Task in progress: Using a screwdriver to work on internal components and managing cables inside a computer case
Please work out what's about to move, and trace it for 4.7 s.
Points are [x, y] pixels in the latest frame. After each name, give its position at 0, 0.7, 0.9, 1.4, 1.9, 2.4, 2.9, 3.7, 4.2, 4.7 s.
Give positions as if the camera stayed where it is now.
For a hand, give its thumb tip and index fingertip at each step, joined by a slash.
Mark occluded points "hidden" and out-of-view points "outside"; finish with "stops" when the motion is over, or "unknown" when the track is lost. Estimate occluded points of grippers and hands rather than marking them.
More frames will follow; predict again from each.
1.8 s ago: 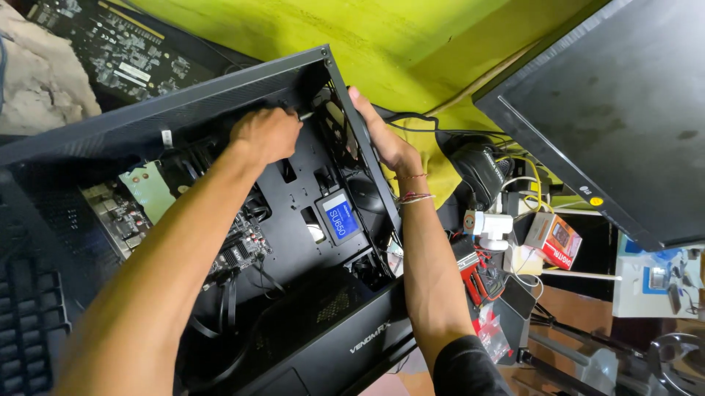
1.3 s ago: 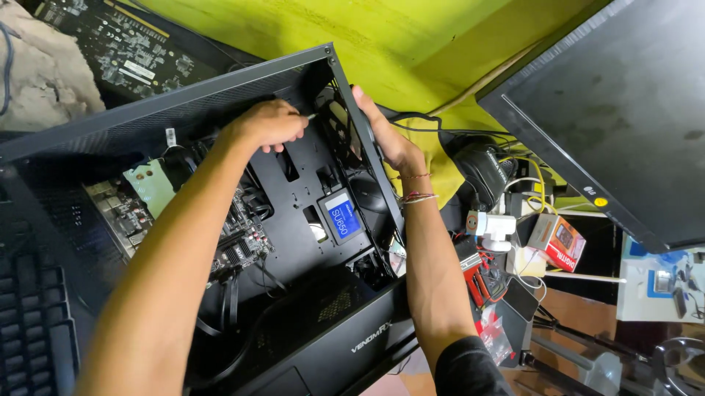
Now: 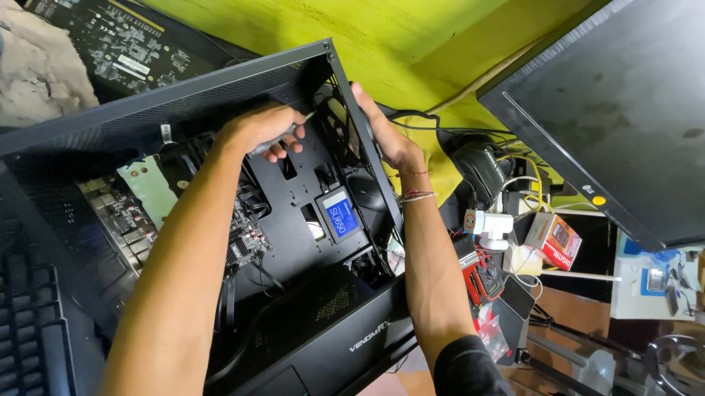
grey and silver screwdriver: [293, 128] [305, 117] [302, 117] [301, 118] [303, 116] [297, 126] [305, 116] stops
left hand: [303, 127]/[300, 138] [289, 130]/[291, 117] [303, 129]/[301, 134] [293, 128]/[292, 138] [278, 126]/[282, 115] [304, 129]/[300, 136] [289, 129]/[287, 121] [291, 126]/[288, 126] [310, 118]/[303, 140] [310, 116]/[302, 131]
right hand: [351, 85]/[342, 132] [347, 83]/[340, 133] [349, 86]/[341, 133] [352, 84]/[345, 136] [349, 80]/[339, 132] [349, 78]/[341, 134] [348, 83]/[339, 132] [354, 89]/[345, 135] [361, 87]/[335, 109] [362, 88]/[342, 98]

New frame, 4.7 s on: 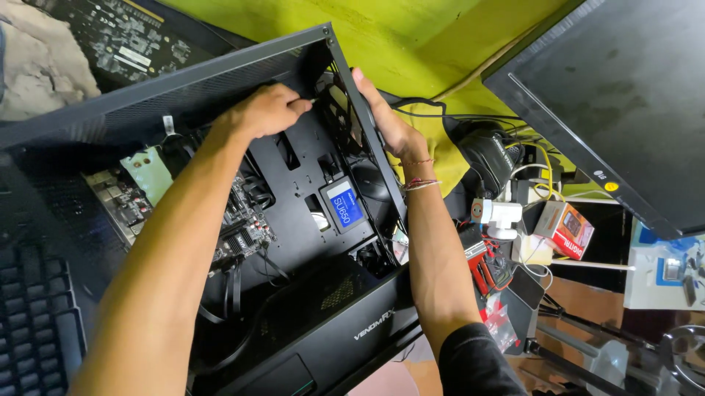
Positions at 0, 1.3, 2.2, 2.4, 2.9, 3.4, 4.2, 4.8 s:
grey and silver screwdriver: [310, 102] [303, 106] [305, 107] [301, 106] [295, 101] [303, 101] stops
left hand: [309, 102]/[301, 118] [305, 113]/[297, 125] [296, 128]/[296, 127] [292, 128]/[295, 135] [284, 110]/[272, 119] [274, 107]/[277, 100] [304, 105]/[291, 125] [303, 107]/[282, 122]
right hand: [358, 70]/[340, 83] [345, 71]/[344, 121] [344, 63]/[346, 102] [330, 62]/[334, 109] [344, 63]/[341, 117] [348, 65]/[352, 118] [353, 67]/[348, 110] [354, 66]/[341, 96]

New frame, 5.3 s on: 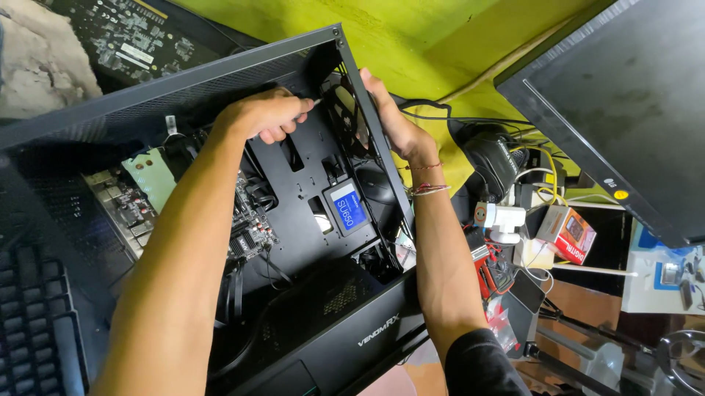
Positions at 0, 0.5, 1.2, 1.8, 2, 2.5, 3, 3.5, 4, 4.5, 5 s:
grey and silver screwdriver: [313, 102] [313, 101] [310, 100] [305, 85] [305, 86] [305, 83] [305, 85] [305, 84] [304, 81] [319, 87] [309, 82]
left hand: [312, 101]/[299, 119] [309, 109]/[297, 102] [308, 111]/[302, 120] [296, 92]/[287, 105] [297, 92]/[285, 108] [299, 89]/[285, 104] [301, 91]/[285, 106] [300, 99]/[293, 99] [299, 97]/[293, 98] [309, 103]/[301, 121] [288, 97]/[292, 86]
right hand: [366, 70]/[356, 116] [365, 68]/[359, 116] [353, 67]/[348, 116] [348, 65]/[340, 117] [346, 67]/[340, 100] [349, 62]/[349, 115] stops

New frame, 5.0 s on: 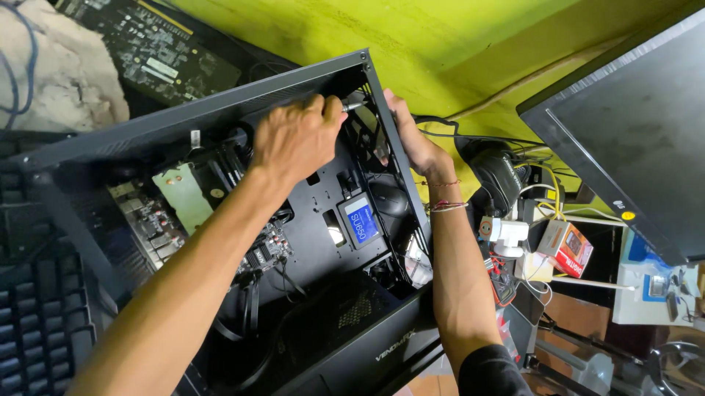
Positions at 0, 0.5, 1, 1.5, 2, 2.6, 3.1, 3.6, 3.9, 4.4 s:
grey and silver screwdriver: [345, 108] [324, 127] [349, 111] stops
left hand: [324, 121]/[327, 110] [350, 113]/[349, 127] [342, 120]/[327, 144] [335, 125]/[319, 143] [340, 120]/[319, 132] stops

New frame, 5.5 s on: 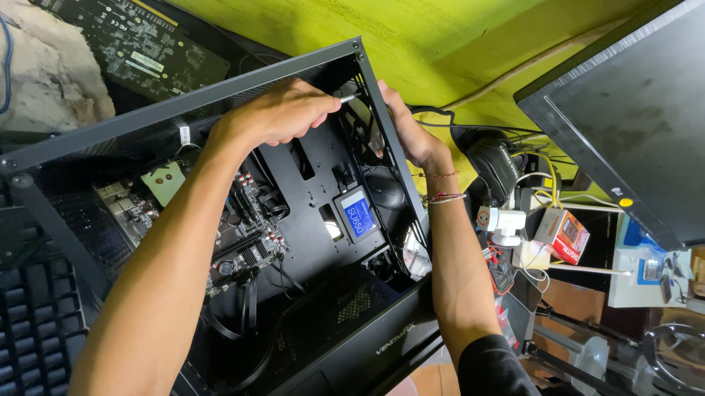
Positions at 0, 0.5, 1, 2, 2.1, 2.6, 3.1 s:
grey and silver screwdriver: [342, 100] [340, 101] [343, 100] [336, 102] [335, 100] [324, 110] [336, 104]
left hand: [333, 114]/[315, 126] [329, 114]/[314, 127] [335, 114]/[318, 129] [333, 115]/[319, 108] [335, 112]/[318, 106] [323, 124]/[300, 127] [338, 114]/[301, 142]
right hand: [377, 85]/[359, 120] [378, 84]/[359, 121] [380, 86]/[363, 124] [378, 83]/[366, 130] [378, 82]/[368, 130] [380, 82]/[359, 126] [463, 171]/[432, 178]

